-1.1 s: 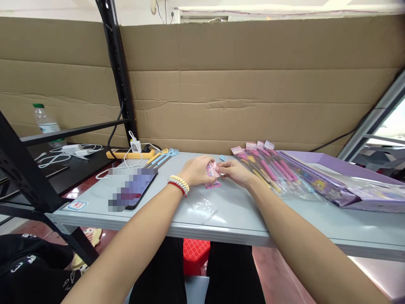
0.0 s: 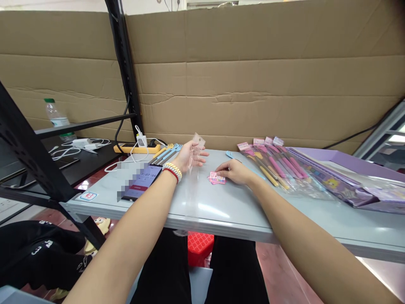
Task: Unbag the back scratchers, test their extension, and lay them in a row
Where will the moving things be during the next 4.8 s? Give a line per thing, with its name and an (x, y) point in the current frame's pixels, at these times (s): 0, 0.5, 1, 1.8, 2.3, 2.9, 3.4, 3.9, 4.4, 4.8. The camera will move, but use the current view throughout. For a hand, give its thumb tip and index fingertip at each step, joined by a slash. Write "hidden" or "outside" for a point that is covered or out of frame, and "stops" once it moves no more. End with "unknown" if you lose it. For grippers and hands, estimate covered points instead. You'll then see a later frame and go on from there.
blue telescopic back scratcher: (230, 155) (230, 155) (230, 155) (230, 155) (230, 155) (230, 155) (237, 160) (240, 167) (239, 151) (230, 154)
clear plastic bag: (191, 177) (217, 189) (209, 165) (199, 149) (329, 149) (381, 175) hidden hidden hidden hidden
left hand: (199, 143)/(205, 148) (213, 148)/(202, 146) (204, 139)/(207, 148) (175, 134)/(177, 136) (205, 146)/(200, 146) (210, 160)/(207, 160) (222, 185)/(222, 175) (223, 173)/(221, 172) (224, 161)/(224, 161) (213, 159)/(217, 157)
right hand: (216, 174)/(215, 176) (214, 163)/(212, 169) (216, 170)/(210, 164) (226, 169)/(221, 147) (343, 155)/(351, 157) (317, 154)/(325, 156) (240, 165)/(243, 163) (232, 163)/(237, 167) (226, 148)/(230, 154) (233, 145)/(234, 151)

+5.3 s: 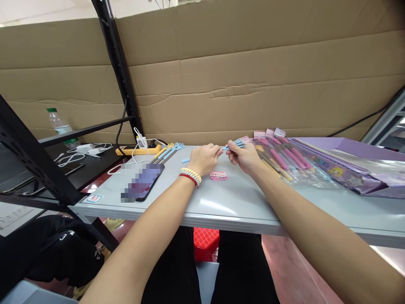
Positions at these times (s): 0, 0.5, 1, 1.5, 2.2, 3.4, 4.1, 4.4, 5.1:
blue telescopic back scratcher: (220, 149) (244, 142) (282, 137) (252, 142) (237, 141) (255, 146) (263, 150) stops
left hand: (220, 151)/(218, 155) (192, 145)/(193, 147) (189, 144)/(192, 144) (174, 143)/(179, 142) (167, 144)/(170, 143) (176, 139)/(170, 143) (174, 151)/(176, 149) (181, 151)/(183, 150) (199, 153)/(200, 150)
right hand: (227, 139)/(230, 149) (331, 128)/(321, 137) unknown

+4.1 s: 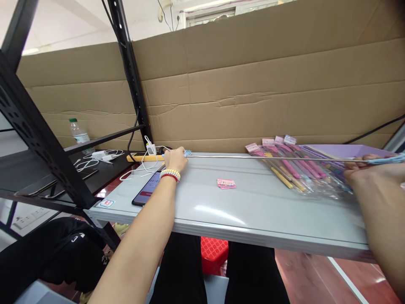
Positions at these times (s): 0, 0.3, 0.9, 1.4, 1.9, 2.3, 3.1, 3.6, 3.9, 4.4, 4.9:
blue telescopic back scratcher: (272, 158) (272, 156) (270, 156) (254, 153) (228, 147) (222, 155) (223, 156) (230, 155) (239, 155) (229, 155) (243, 157)
left hand: (182, 158)/(184, 156) (189, 158)/(191, 157) (207, 161)/(207, 158) (214, 159)/(214, 158) (209, 156)/(208, 156) (218, 158)/(216, 159) (218, 160)/(213, 163) (222, 162)/(220, 158) (227, 164)/(223, 165) (216, 163)/(216, 160) (230, 167)/(226, 166)

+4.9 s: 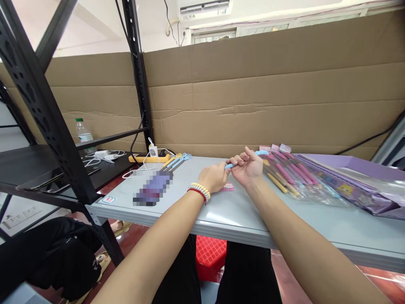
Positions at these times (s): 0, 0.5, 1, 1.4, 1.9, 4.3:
blue telescopic back scratcher: (240, 160) (245, 164) (246, 162) (249, 161) (247, 158) (239, 145)
left hand: (228, 170)/(225, 169) (236, 175)/(229, 173) (242, 176)/(237, 173) (245, 174)/(230, 180) (244, 181)/(227, 168) (184, 161)/(184, 166)
right hand: (244, 146)/(248, 161) (236, 154)/(251, 163) (235, 154)/(252, 159) (240, 152)/(258, 158) (235, 145)/(236, 161) (250, 133)/(241, 150)

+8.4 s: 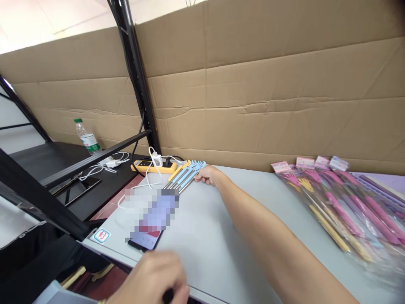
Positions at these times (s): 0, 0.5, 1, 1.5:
left hand: (181, 284)/(182, 301) (191, 176)/(190, 174) (204, 180)/(201, 175) (225, 194)/(221, 194)
right hand: (196, 179)/(197, 178) (196, 180)/(197, 178) (214, 174)/(217, 175) (240, 201)/(242, 202)

